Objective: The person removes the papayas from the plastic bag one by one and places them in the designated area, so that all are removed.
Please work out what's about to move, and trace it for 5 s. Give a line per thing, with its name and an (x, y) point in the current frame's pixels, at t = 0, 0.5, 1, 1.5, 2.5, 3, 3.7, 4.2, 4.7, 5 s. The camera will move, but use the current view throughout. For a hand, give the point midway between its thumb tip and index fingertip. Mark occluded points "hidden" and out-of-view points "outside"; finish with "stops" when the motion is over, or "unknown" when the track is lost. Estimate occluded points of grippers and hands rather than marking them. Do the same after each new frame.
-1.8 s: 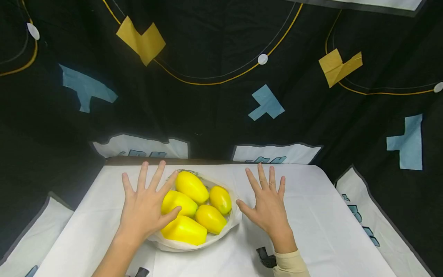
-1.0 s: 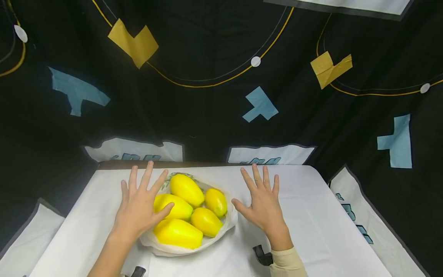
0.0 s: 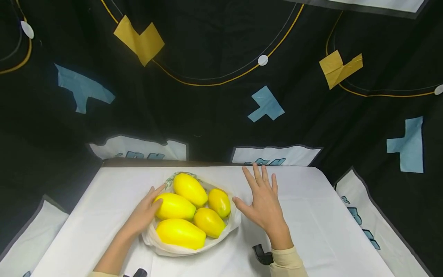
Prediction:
small yellow papaya: (219, 203) (219, 203) (219, 203) (219, 203) (219, 201) (219, 198) (219, 198) (222, 192) (231, 185) (238, 183)
right hand: (234, 182) (230, 182) (221, 187) (210, 197) (207, 204) (209, 199) (210, 196) (214, 192) (223, 185) (230, 182)

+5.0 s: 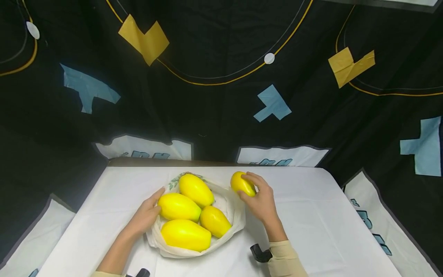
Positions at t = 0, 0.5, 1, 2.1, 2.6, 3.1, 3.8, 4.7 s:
small yellow papaya: (243, 185) (252, 187) (258, 193) (257, 197) (248, 199) stops
right hand: (235, 183) (244, 184) (251, 188) (251, 189) (250, 187) (248, 183) (230, 186) (209, 205)

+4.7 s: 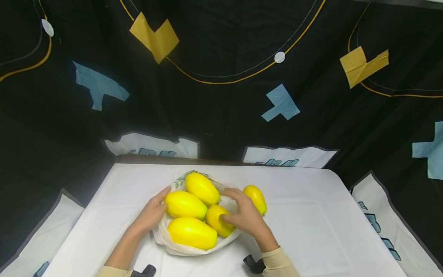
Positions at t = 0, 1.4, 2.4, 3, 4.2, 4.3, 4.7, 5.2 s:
medium yellow papaya: (221, 220) (221, 221) (238, 205) (252, 199) (276, 199) (276, 200) (278, 205) (279, 205)
right hand: (216, 203) (211, 213) (228, 197) (244, 190) (267, 189) (268, 189) (270, 193) (270, 194)

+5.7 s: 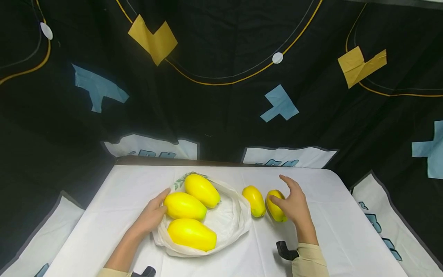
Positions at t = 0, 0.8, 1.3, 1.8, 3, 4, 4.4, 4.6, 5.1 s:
right hand: (270, 185) (249, 184) (235, 186) (220, 191) (195, 213) (188, 223) (182, 232) stops

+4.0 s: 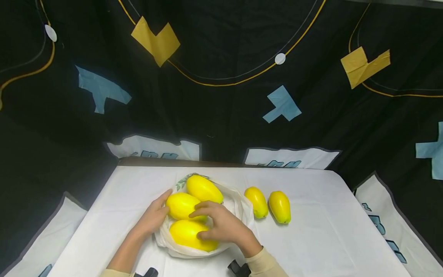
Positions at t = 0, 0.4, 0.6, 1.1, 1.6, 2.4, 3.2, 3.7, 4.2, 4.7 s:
large yellow papaya: (194, 235) (193, 235) (193, 235) (193, 236) (195, 235) (208, 222) (244, 200) (265, 192) (280, 191) (292, 191)
right hand: (190, 224) (185, 233) (183, 235) (183, 235) (187, 233) (203, 220) (239, 194) (260, 186) (276, 184) (287, 184)

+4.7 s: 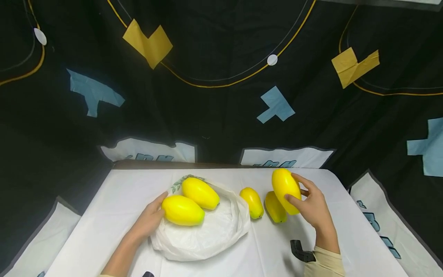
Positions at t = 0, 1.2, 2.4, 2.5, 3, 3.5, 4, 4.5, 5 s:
large yellow papaya: (287, 191) (299, 204) stops
right hand: (282, 184) (293, 196) (288, 184) (284, 182) (260, 180) (238, 184) (222, 186) (207, 191) (190, 198)

